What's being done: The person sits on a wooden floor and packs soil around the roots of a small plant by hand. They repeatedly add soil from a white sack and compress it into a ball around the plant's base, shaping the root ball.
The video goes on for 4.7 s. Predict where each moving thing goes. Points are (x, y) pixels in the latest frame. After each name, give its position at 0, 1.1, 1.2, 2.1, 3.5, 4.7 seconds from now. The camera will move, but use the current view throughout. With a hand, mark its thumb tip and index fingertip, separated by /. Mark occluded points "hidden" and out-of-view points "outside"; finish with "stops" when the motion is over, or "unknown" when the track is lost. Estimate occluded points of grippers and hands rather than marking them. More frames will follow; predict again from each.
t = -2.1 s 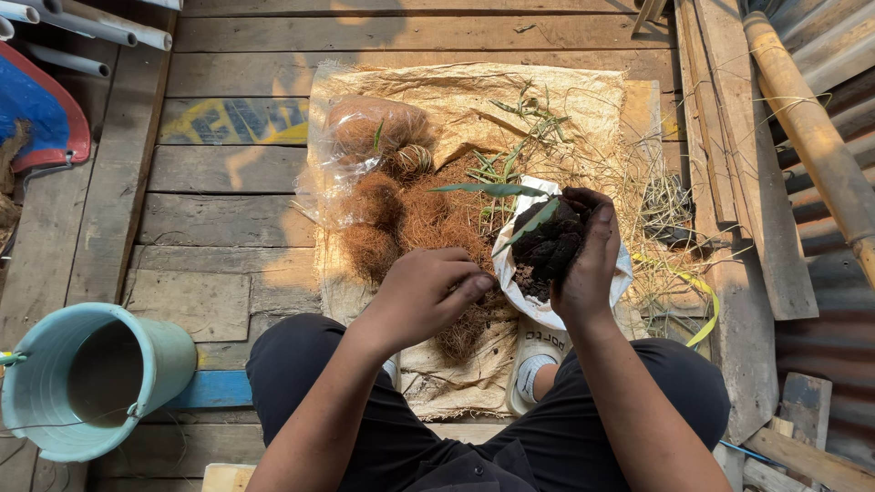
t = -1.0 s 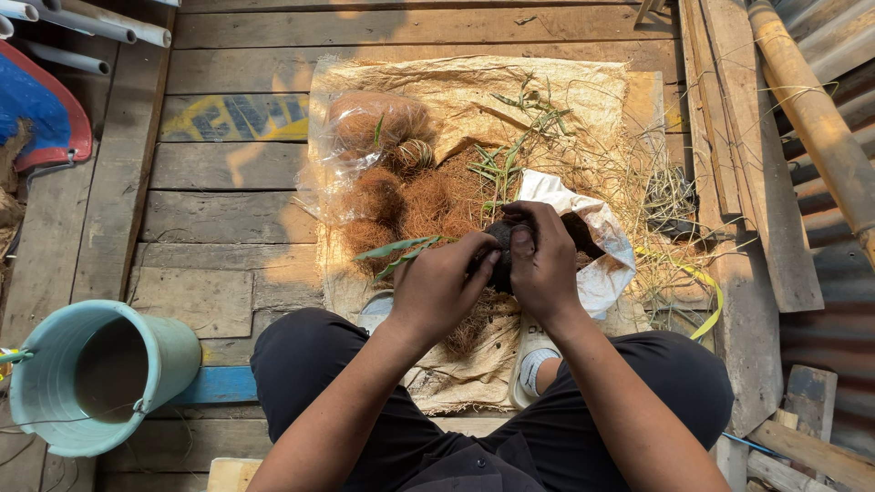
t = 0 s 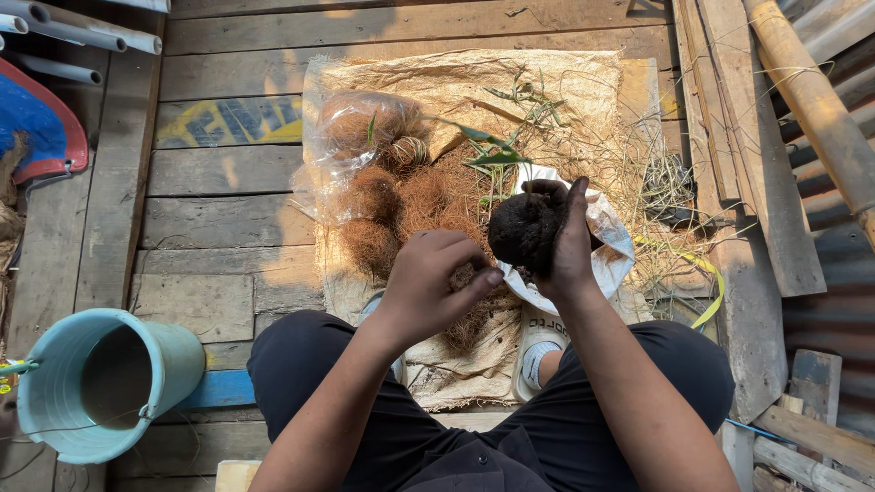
seedling with dark soil root ball: (525, 231) (561, 212) (558, 213) (515, 224) (451, 212) (465, 227)
left hand: (491, 275)/(477, 266) (472, 250)/(461, 238) (478, 257)/(473, 246) (457, 239)/(432, 165) (434, 209)/(438, 179) (419, 212)/(456, 192)
right hand: (589, 185)/(532, 190) (645, 178)/(581, 172) (643, 177)/(579, 171) (597, 185)/(521, 180) (468, 228)/(479, 174) (499, 231)/(489, 187)

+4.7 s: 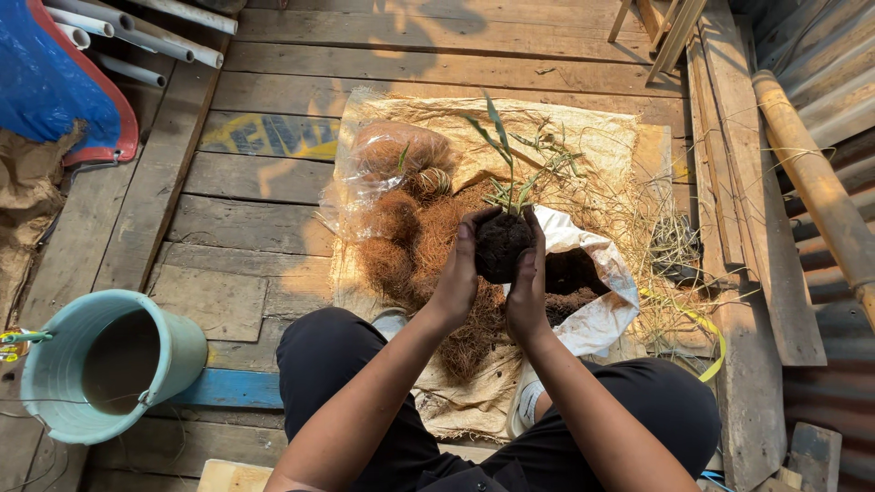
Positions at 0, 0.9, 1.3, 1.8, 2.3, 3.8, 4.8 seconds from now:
seedling with dark soil root ball: (502, 246) (495, 258) (498, 260) (496, 265) (489, 252) (519, 277) (509, 274)
left hand: (464, 226)/(497, 214) (478, 240)/(489, 225) (478, 246)/(491, 228) (478, 248)/(490, 236) (492, 248)/(485, 222) (529, 319)/(520, 239) (526, 307)/(490, 225)
right hand: (534, 253)/(527, 214) (523, 245)/(504, 226) (509, 267)/(512, 229) (510, 266)/(508, 233) (508, 262)/(515, 220) (547, 267)/(536, 240) (553, 262)/(512, 252)

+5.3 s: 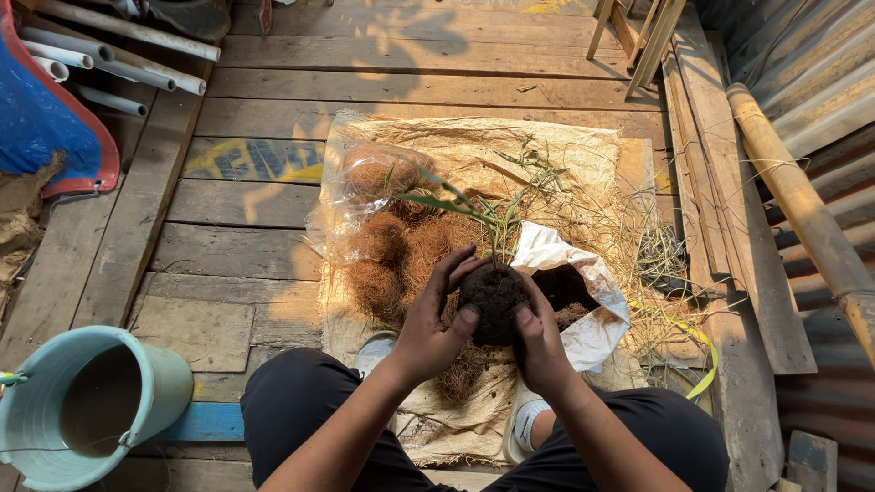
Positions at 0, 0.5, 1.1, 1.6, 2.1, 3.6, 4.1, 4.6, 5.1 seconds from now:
seedling with dark soil root ball: (492, 302) (493, 311) (476, 314) (465, 309) (466, 308) (460, 300) (471, 301) stops
left hand: (475, 313)/(469, 251) (477, 309)/(480, 265) (467, 303)/(478, 277) (450, 296)/(463, 275) (446, 290)/(461, 271) (440, 270)/(455, 265) (455, 273)/(466, 267) (461, 272)/(473, 266) (462, 274)/(470, 268)
right hand: (522, 309)/(501, 275) (505, 321)/(495, 286) (476, 354)/(495, 271) (471, 337)/(480, 275) (471, 330)/(479, 271) (471, 339)/(481, 254) (475, 337)/(498, 243) (481, 331)/(517, 232) (469, 328)/(519, 231)

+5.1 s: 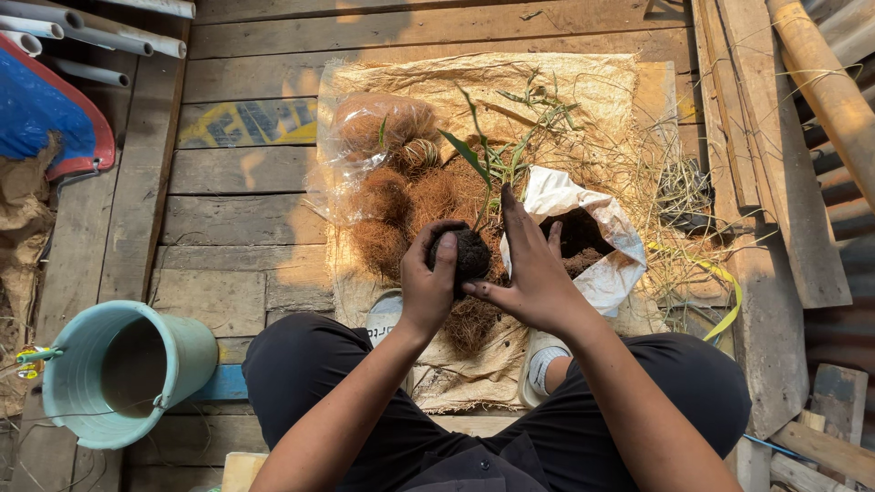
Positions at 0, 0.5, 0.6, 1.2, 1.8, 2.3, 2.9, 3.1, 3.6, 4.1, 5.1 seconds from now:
seedling with dark soil root ball: (462, 260) (457, 262) (459, 264) (455, 273) (483, 282) (469, 285) (477, 293) (494, 270) (484, 282) (495, 285) (496, 284)
left hand: (450, 236)/(460, 228) (454, 245)/(455, 229) (453, 247)/(456, 229) (450, 255)/(455, 240) (452, 266)/(482, 253) (426, 254)/(469, 253) (407, 249)/(430, 207) (414, 266)/(449, 211) (427, 275)/(473, 226) (486, 293)/(481, 222) (480, 295)/(501, 242)
right hand: (462, 293)/(511, 184) (460, 276)/(501, 193) (463, 279)/(492, 200) (472, 267)/(481, 201) (538, 245)/(499, 214) (555, 239)/(509, 202) (518, 254)/(471, 261) (551, 235)/(498, 230) (536, 243)/(500, 223) (540, 240)/(504, 216) (544, 244)/(519, 212)

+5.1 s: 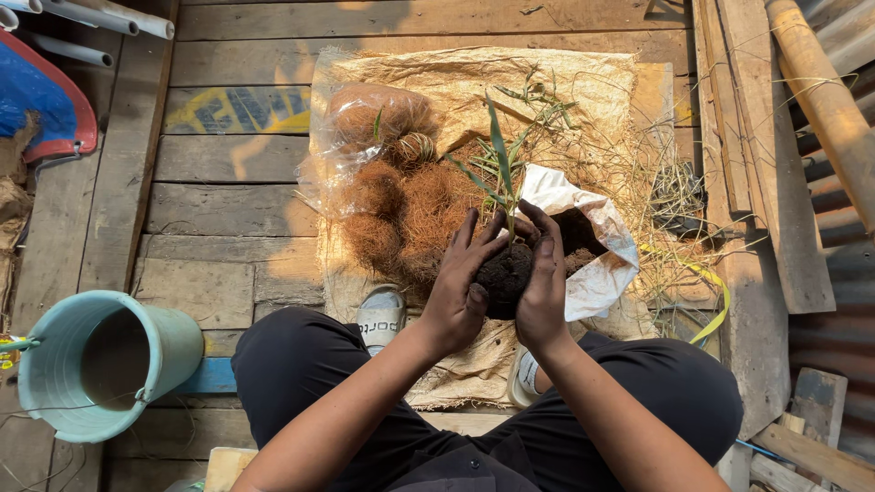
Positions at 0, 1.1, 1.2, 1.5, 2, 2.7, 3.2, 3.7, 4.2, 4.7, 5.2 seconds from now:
seedling with dark soil root ball: (500, 277) (494, 283) (498, 279) (489, 269) (486, 291) (477, 261) (453, 271) (456, 286) (481, 248) (449, 261) (444, 258)
left hand: (486, 287)/(507, 235) (484, 306)/(465, 218) (479, 298)/(461, 212) (422, 261)/(462, 204) (418, 254)/(468, 222) (429, 254)/(471, 223) (383, 233)/(449, 234) (388, 234)/(419, 206) (427, 244)/(458, 214) (410, 230)/(444, 222) (413, 231)/(442, 221)
right hand: (551, 239)/(526, 206) (529, 270)/(527, 209) (538, 257)/(534, 206) (536, 253)/(526, 207) (522, 281)/(512, 220) (496, 246)/(495, 218) (491, 250)/(482, 240) (471, 292)/(460, 235) (473, 250)/(489, 215) (489, 252)/(468, 216) (442, 307)/(458, 243)

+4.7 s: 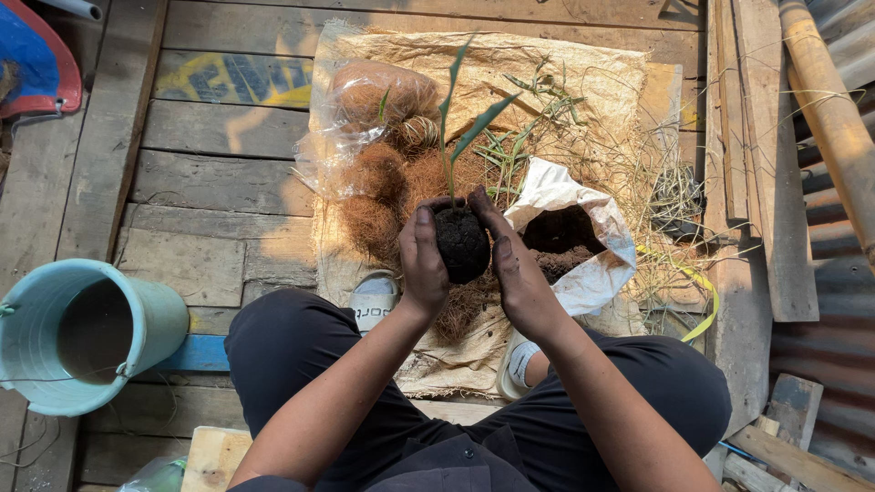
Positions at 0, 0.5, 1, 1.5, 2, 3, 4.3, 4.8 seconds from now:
seedling with dark soil root ball: (459, 245) (456, 241) (458, 242) (453, 236) (481, 250) (502, 256) (482, 257) (525, 263)
left hand: (421, 211)/(454, 205) (425, 212)/(454, 204) (436, 213)/(457, 204) (419, 210)/(454, 205) (437, 227)/(474, 177) (484, 233)/(495, 214) (423, 263)/(457, 187) (511, 275)/(510, 221)
right hand: (504, 237)/(481, 200) (452, 291)/(473, 226) (450, 298)/(471, 225) (472, 289)/(468, 228) (483, 271)/(495, 212) (572, 253)/(549, 205) (487, 267)/(494, 219) (606, 239)/(581, 186)

